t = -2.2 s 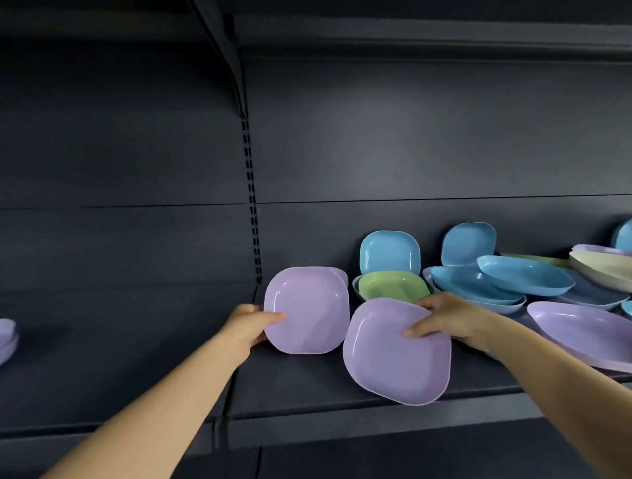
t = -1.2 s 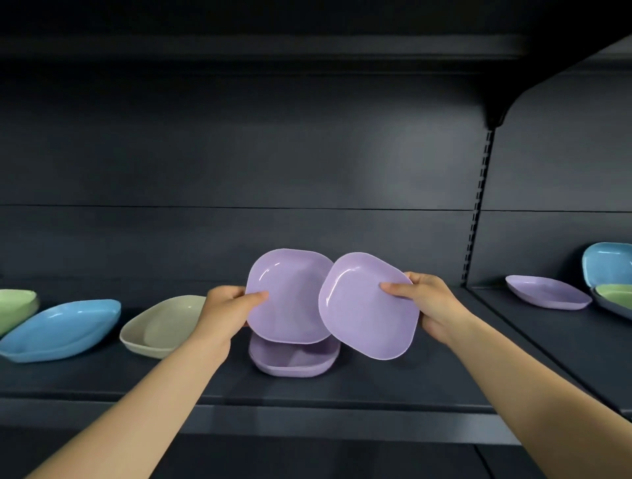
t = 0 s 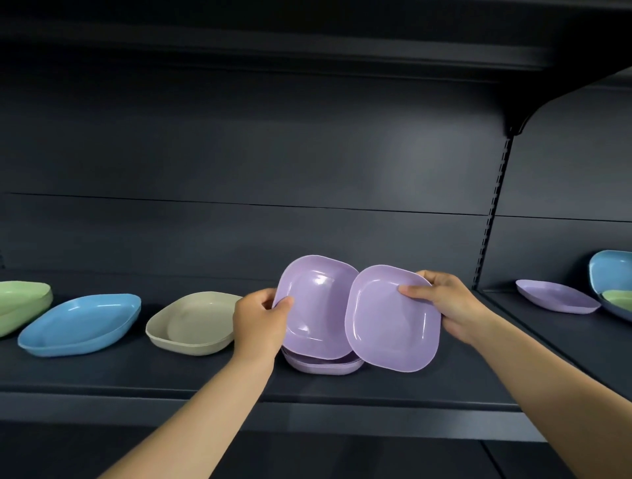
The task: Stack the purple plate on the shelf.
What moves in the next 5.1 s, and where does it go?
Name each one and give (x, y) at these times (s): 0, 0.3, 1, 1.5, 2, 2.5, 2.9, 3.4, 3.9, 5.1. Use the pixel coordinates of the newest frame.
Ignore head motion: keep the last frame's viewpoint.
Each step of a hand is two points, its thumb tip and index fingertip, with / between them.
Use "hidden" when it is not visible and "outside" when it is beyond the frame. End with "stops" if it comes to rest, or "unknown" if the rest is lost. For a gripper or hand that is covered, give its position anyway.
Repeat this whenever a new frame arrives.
purple square plate: (317, 306) (311, 297) (318, 300) (331, 304) (376, 304) (330, 329) (327, 339) (327, 339) hidden hidden
purple square plate: hidden hidden (311, 305) (315, 307) (322, 322) (328, 353) hidden hidden hidden hidden
purple square plate: (392, 318) (412, 322) (430, 357) (430, 357) (430, 357) (430, 357) (430, 357) (397, 313) (327, 338) (336, 347)
left hand: (285, 300)/(282, 316) (278, 297)/(278, 307) (290, 303)/(286, 304) (298, 284)/(289, 305) (294, 293)/(286, 321) (297, 301)/(289, 296) (301, 306)/(291, 290) (304, 296)/(303, 293) (305, 314)/(302, 297) (593, 321)/(555, 292)
right hand: (398, 290)/(399, 288) (415, 296)/(411, 293) (396, 295)/(406, 312) (359, 288)/(365, 288) (400, 296)/(407, 299) (355, 310)/(358, 308) (424, 329)/(434, 307) (419, 314)/(411, 304) (357, 336)/(341, 317) outside

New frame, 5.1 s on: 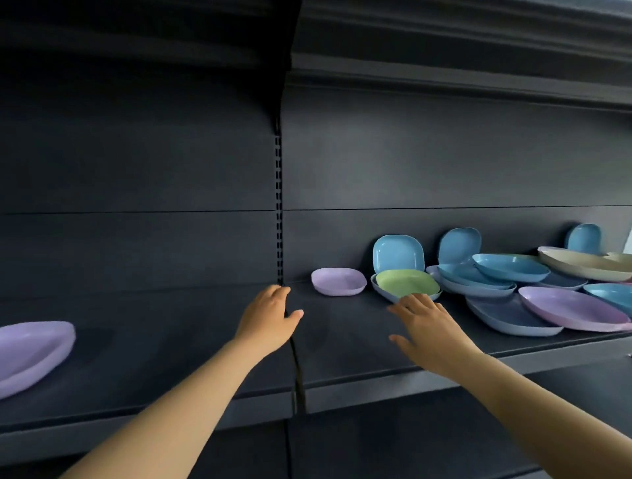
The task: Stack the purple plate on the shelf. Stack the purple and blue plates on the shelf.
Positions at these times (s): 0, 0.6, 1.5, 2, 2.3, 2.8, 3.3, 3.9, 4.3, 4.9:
purple square plate: (339, 281) (340, 281) (268, 287) (25, 321) (3, 345) (12, 355) (6, 353) stops
purple square plate: (574, 308) (574, 308) (574, 308) (574, 308) (574, 308) (574, 308) (574, 308) (574, 308) (574, 308) (558, 311)
left hand: (302, 304)/(287, 280) (318, 274)/(302, 269) (233, 285)/(241, 275) outside outside outside/(6, 319) (131, 308)/(135, 282) (547, 333)/(515, 304) (573, 305)/(534, 283) (547, 310)/(535, 300)
right hand: (384, 332)/(382, 299) (368, 277)/(366, 258) (291, 285)/(286, 278) (82, 318)/(79, 295) (59, 348)/(55, 326) (49, 365)/(62, 326) (199, 348)/(220, 302) outside outside outside

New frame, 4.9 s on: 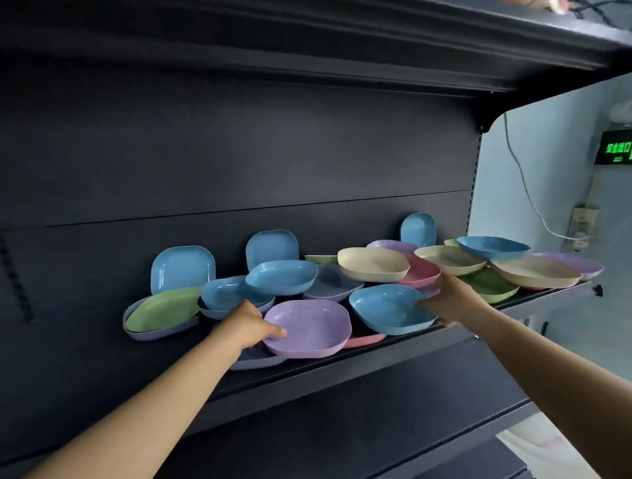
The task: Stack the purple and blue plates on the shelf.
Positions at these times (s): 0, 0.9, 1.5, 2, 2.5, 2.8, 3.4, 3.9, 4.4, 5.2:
purple square plate: (307, 328) (156, 357) hidden hidden hidden hidden hidden hidden outside outside
blue square plate: (392, 308) (292, 321) hidden hidden hidden hidden hidden hidden hidden hidden
left hand: (285, 331)/(260, 323) (100, 386)/(109, 375) unknown
right hand: (415, 308)/(423, 293) (319, 324)/(312, 322) unknown

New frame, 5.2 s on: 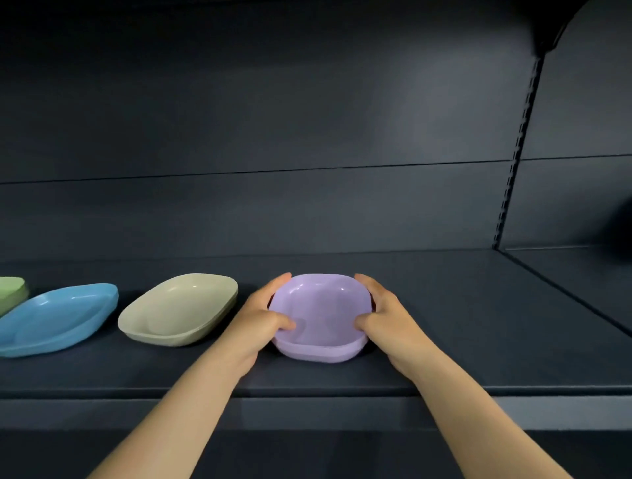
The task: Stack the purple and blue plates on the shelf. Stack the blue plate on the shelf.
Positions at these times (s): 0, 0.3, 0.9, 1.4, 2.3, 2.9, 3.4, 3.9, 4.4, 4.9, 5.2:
purple square plate: (320, 314) (319, 312) (306, 307) stops
blue square plate: hidden hidden outside outside outside outside outside outside (552, 230) (255, 231) (78, 238)
blue square plate: hidden hidden outside outside outside outside outside outside (506, 279) (55, 334) outside
left hand: (290, 324)/(292, 273) (292, 310)/(282, 273) (426, 350)/(393, 297) outside outside outside outside outside (442, 306)/(395, 285) (29, 316)/(2, 311) outside
right hand: (366, 325)/(340, 294) (352, 305)/(357, 277) outside outside outside outside outside outside (601, 247)/(583, 236) (282, 233)/(280, 220) (109, 249)/(111, 240)

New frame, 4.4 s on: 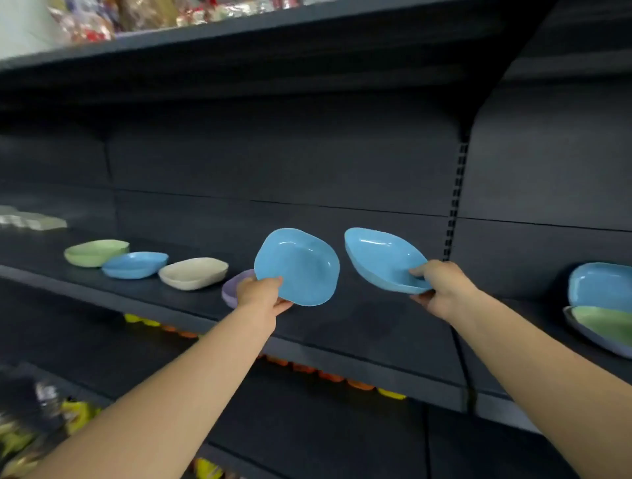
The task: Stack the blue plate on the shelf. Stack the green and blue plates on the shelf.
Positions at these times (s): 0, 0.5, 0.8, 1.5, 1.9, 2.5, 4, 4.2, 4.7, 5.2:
blue square plate: (388, 261) (220, 232) (151, 224) (141, 262) (115, 264) hidden hidden hidden hidden hidden
blue square plate: (296, 267) (120, 249) (52, 221) (88, 224) (107, 233) (119, 257) (113, 252) hidden hidden hidden
green square plate: (604, 324) (604, 324) (604, 324) (604, 324) (604, 324) (604, 324) (604, 324) (604, 324) (604, 324) (620, 331)
left hand: (283, 282)/(273, 270) (117, 246)/(109, 241) (43, 220)/(40, 216) (101, 228)/(102, 227) (129, 240)/(127, 233) (133, 262)/(141, 250) (244, 249)/(262, 229) (331, 271)/(346, 247) (561, 307)/(550, 285) (601, 310)/(578, 292)
right hand: (410, 275)/(410, 268) (231, 234)/(234, 228) (161, 232)/(164, 227) (146, 266)/(149, 261) (123, 257)/(141, 238) (139, 265)/(162, 251) (275, 301)/(297, 272) (384, 345)/(402, 304) outside outside

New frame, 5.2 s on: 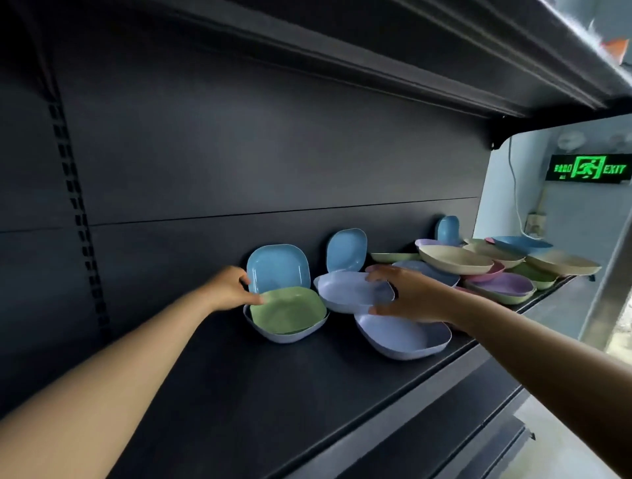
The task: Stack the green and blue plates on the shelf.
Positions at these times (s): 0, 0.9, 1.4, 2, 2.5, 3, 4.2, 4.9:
green square plate: (288, 309) (278, 318) (278, 310) (215, 270) outside hidden hidden hidden
pale periwinkle-blue square plate: (354, 291) (346, 299) (346, 286) (311, 263) (55, 345) outside outside hidden
left hand: (267, 302)/(251, 285) (263, 305)/(255, 303) (260, 288)/(260, 289) (179, 280)/(161, 278) outside unknown
right hand: (364, 311)/(361, 276) (348, 283)/(352, 280) (349, 266)/(350, 267) (317, 240)/(317, 249) (84, 345)/(98, 335) outside unknown

